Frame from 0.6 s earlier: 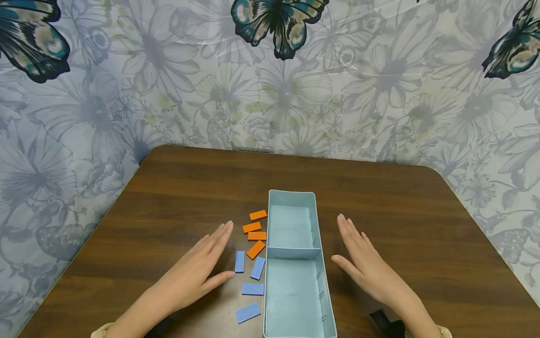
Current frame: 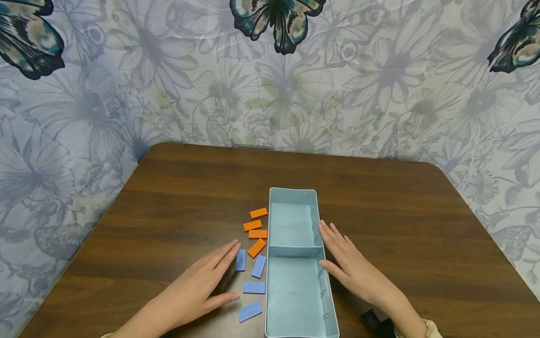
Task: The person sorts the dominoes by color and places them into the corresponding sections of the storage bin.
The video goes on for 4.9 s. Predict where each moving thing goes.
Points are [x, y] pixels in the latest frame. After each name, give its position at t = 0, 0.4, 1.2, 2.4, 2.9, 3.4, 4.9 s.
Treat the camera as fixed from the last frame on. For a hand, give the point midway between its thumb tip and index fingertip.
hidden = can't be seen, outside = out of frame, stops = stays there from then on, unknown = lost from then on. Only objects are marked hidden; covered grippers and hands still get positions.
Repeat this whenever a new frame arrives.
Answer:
blue domino: [250, 312] [250, 312] [250, 311] [251, 305] [246, 292] [248, 275] [297, 269]
left hand: [238, 273] [245, 300] [244, 317] [244, 306] [238, 297] [242, 279] [287, 273]

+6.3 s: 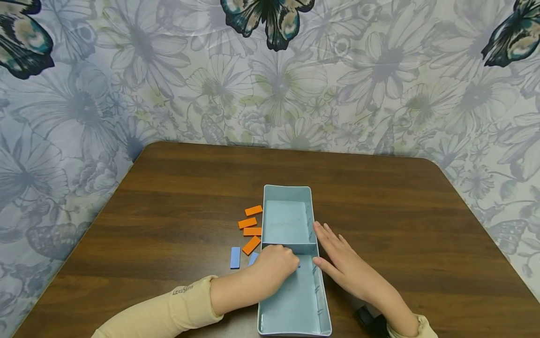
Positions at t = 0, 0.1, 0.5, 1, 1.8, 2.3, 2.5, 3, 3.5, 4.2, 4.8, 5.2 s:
left hand: [288, 271] [289, 271] [289, 268] [290, 268] [285, 269] [277, 258] [260, 249] [236, 254] [233, 254] [224, 256] [225, 255] [226, 250]

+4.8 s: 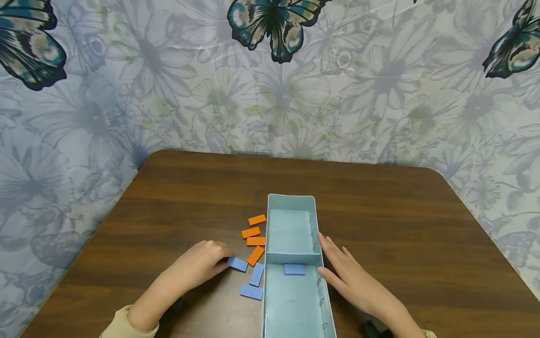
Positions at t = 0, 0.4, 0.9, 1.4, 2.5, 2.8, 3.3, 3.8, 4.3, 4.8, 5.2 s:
blue domino: [238, 264] [237, 258] [244, 248] [267, 252] [298, 281] stops
left hand: [229, 265] [229, 260] [234, 250] [258, 257] [291, 286] stops

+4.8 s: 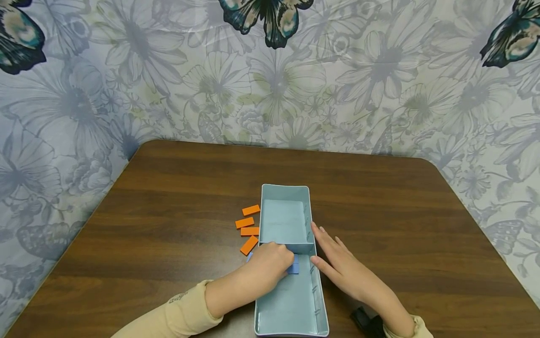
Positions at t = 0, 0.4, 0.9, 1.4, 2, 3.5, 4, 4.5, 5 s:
blue domino: [245, 281] [245, 281] [245, 281] [245, 281] [245, 281] [246, 281] [245, 279] [242, 276] [239, 271]
left hand: [287, 272] [286, 273] [265, 249] [245, 231] [228, 237] [237, 284] [236, 281] [233, 277] [230, 274]

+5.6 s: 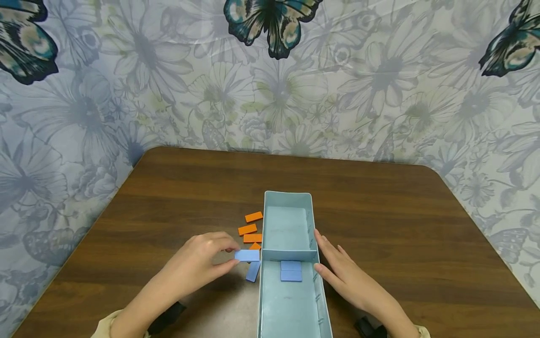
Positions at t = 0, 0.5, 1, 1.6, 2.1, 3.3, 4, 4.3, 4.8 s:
blue domino: [247, 255] [273, 262] [294, 273] [296, 284] [296, 287] [293, 291] [293, 291] [294, 291] [295, 287]
left hand: [237, 261] [263, 266] [285, 277] [289, 288] [289, 291] [285, 294] [287, 294] [290, 293] [290, 290]

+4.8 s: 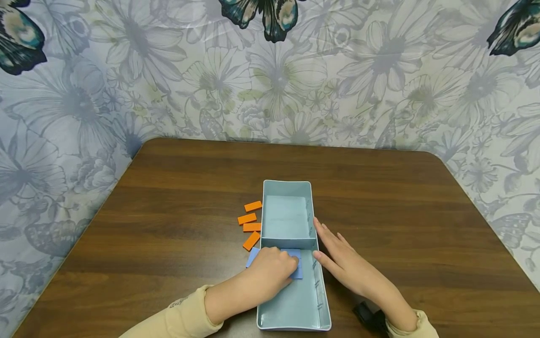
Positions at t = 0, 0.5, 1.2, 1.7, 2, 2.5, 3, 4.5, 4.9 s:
left hand: [290, 277] [290, 276] [288, 264] [248, 236] [245, 243] [252, 253] [250, 255] [239, 267] [238, 263]

